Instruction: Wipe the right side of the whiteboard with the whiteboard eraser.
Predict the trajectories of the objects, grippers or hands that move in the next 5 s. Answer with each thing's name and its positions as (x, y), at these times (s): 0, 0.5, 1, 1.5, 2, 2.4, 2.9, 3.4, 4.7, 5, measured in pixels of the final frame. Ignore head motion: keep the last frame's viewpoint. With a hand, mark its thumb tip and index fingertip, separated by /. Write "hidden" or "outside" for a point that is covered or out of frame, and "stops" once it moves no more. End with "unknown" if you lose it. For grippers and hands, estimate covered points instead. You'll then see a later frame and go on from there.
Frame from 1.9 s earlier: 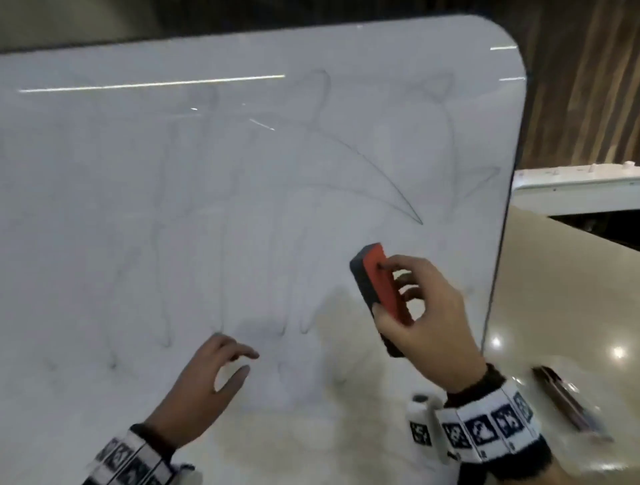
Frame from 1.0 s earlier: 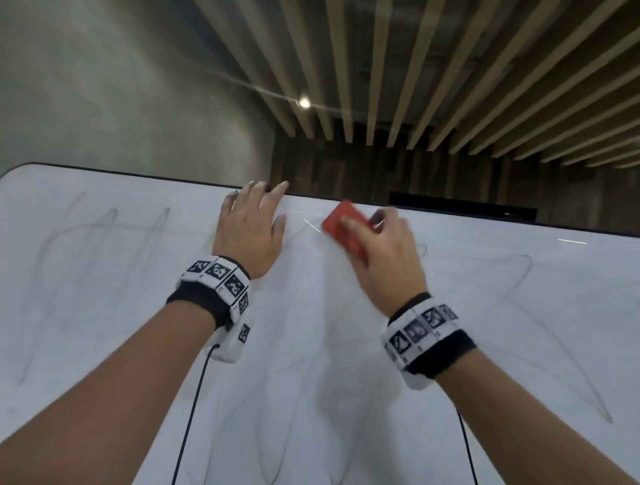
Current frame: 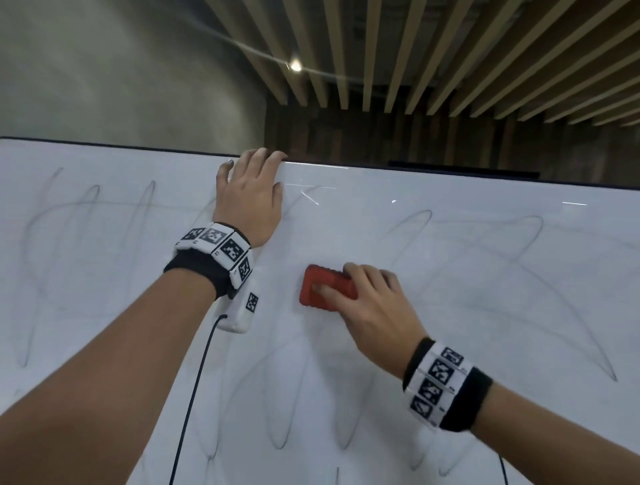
red whiteboard eraser: (332, 289) (363, 268) (391, 251) (418, 259) (486, 227) (440, 266) (466, 248) (559, 237) outside (540, 251)
left hand: (274, 184)/(278, 156) (276, 184)/(278, 159) (279, 183)/(278, 158) (328, 183)/(334, 153) (361, 196)/(361, 161) (360, 196)/(359, 161) (360, 195)/(360, 161) (387, 200)/(389, 162) (437, 209)/(428, 169) (435, 209)/(427, 170)
right hand: (350, 310)/(325, 287) (375, 284)/(357, 258) (401, 273)/(385, 240) (424, 276)/(413, 241) (482, 248)/(489, 207) (445, 281)/(438, 246) (466, 269)/(468, 232) (548, 257)/(571, 212) (619, 274)/outside (533, 269)/(549, 232)

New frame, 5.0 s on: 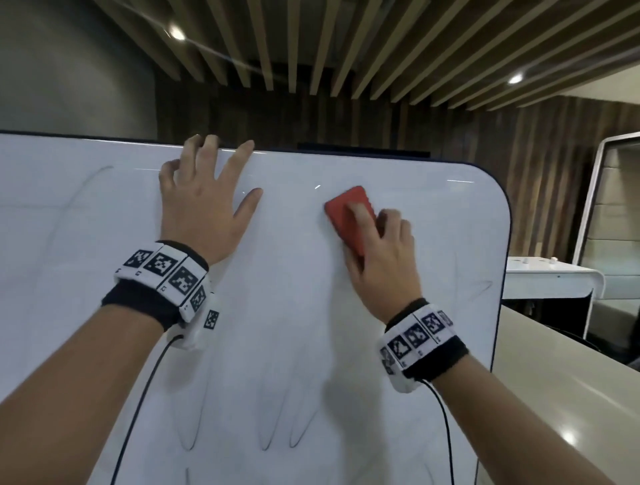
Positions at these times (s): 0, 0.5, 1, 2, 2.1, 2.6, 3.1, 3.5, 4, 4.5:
red whiteboard eraser: (355, 222) (386, 197) (412, 215) (461, 277) (472, 256) (445, 257) (370, 270) (431, 235) (452, 250) (426, 258)
left hand: (252, 187)/(239, 144) (259, 184)/(241, 144) (279, 190)/(243, 148) (335, 212)/(309, 157) stops
right hand: (350, 240)/(361, 203) (380, 216)/(394, 180) (402, 231)/(420, 198) (444, 287)/(468, 258) (450, 265)/(480, 240) (423, 269)/(451, 240) (372, 295)/(371, 260) (417, 252)/(437, 217) (434, 262)/(458, 231) (408, 268)/(431, 238)

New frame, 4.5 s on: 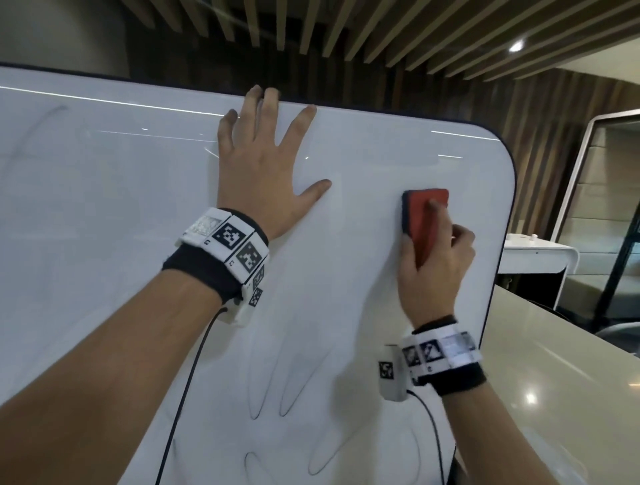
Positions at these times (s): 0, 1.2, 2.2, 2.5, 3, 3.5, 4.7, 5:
red whiteboard eraser: (425, 227) (239, 359) (213, 380) (244, 231) (202, 222) (192, 254) (259, 415) (341, 323)
left hand: (326, 175)/(301, 107) (175, 231)/(142, 178) (151, 241)/(137, 189) (102, 239)/(123, 194) (84, 255)/(122, 196) (69, 264)/(113, 200) (214, 299)/(211, 255) (215, 299)/(211, 255)
right hand: (406, 237)/(432, 206) (257, 371)/(230, 353) (231, 400)/(199, 380) (239, 262)/(240, 216) (198, 252)/(197, 206) (189, 284)/(187, 240) (266, 431)/(251, 412) (323, 336)/(342, 308)

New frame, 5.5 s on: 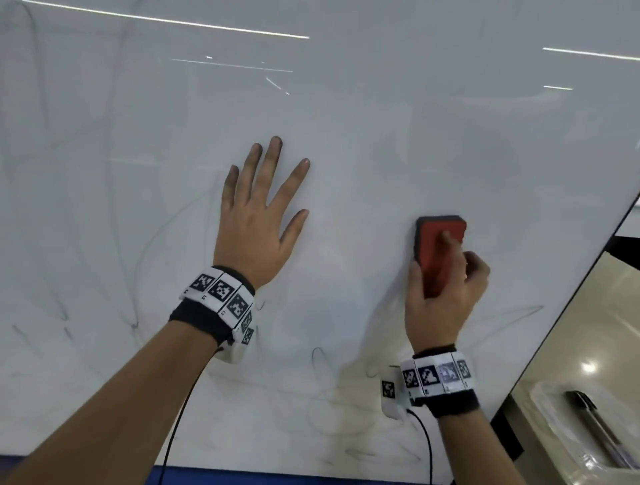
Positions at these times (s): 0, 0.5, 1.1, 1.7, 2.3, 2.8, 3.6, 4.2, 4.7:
red whiteboard eraser: (439, 255) (446, 252) (508, 260) (479, 252) (443, 314) (433, 317) (474, 360) (428, 298) (479, 337)
left hand: (301, 207)/(297, 161) (301, 207)/(295, 161) (401, 241)/(400, 191) (404, 243)/(395, 194) (395, 251)/(389, 204) (391, 255)/(384, 211) (381, 262)/(375, 221) (380, 269)/(373, 227) (377, 271)/(372, 230)
right hand: (415, 263)/(445, 240) (417, 258)/(452, 234) (485, 266)/(532, 246) (462, 265)/(487, 238) (429, 326)/(449, 304) (418, 326)/(439, 306) (457, 356)/(497, 352) (408, 304)/(433, 284) (459, 339)/(499, 332)

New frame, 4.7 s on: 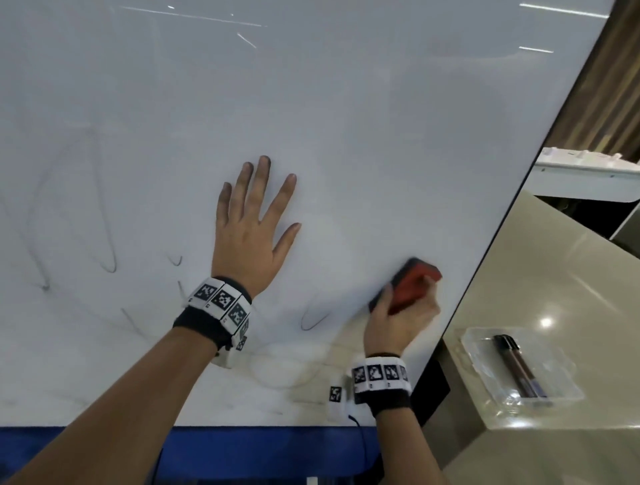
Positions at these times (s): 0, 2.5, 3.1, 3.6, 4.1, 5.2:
red whiteboard eraser: (407, 286) (384, 408) (363, 386) (355, 343) (342, 407) (304, 409)
left hand: (295, 219)/(285, 174) (331, 284)/(327, 246) (320, 289)/(314, 254) (305, 299)/(306, 261) (301, 300)/(303, 266) (253, 277)/(215, 238)
right hand: (388, 289)/(426, 280) (379, 402)/(399, 416) (351, 380)/(381, 382) (343, 340)/(377, 340) (348, 397)/(355, 409) (299, 408)/(316, 410)

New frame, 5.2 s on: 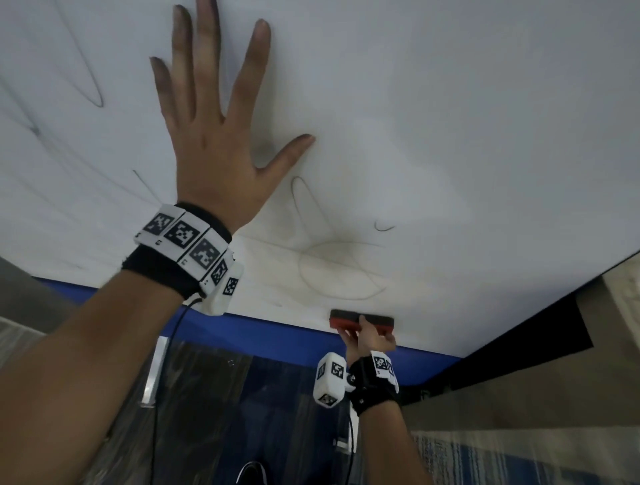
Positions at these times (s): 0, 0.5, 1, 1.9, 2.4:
red whiteboard eraser: (361, 322) (402, 239) (369, 222) (301, 159) (311, 246)
left hand: (308, 126)/(243, 41) (304, 133)/(247, 49) (296, 148)/(260, 67) (183, 82)/outside (190, 87)/outside
right hand: (355, 320)/(375, 325) (385, 233)/(435, 235) (350, 218)/(405, 217) (270, 160)/(337, 138) (298, 243)/(347, 246)

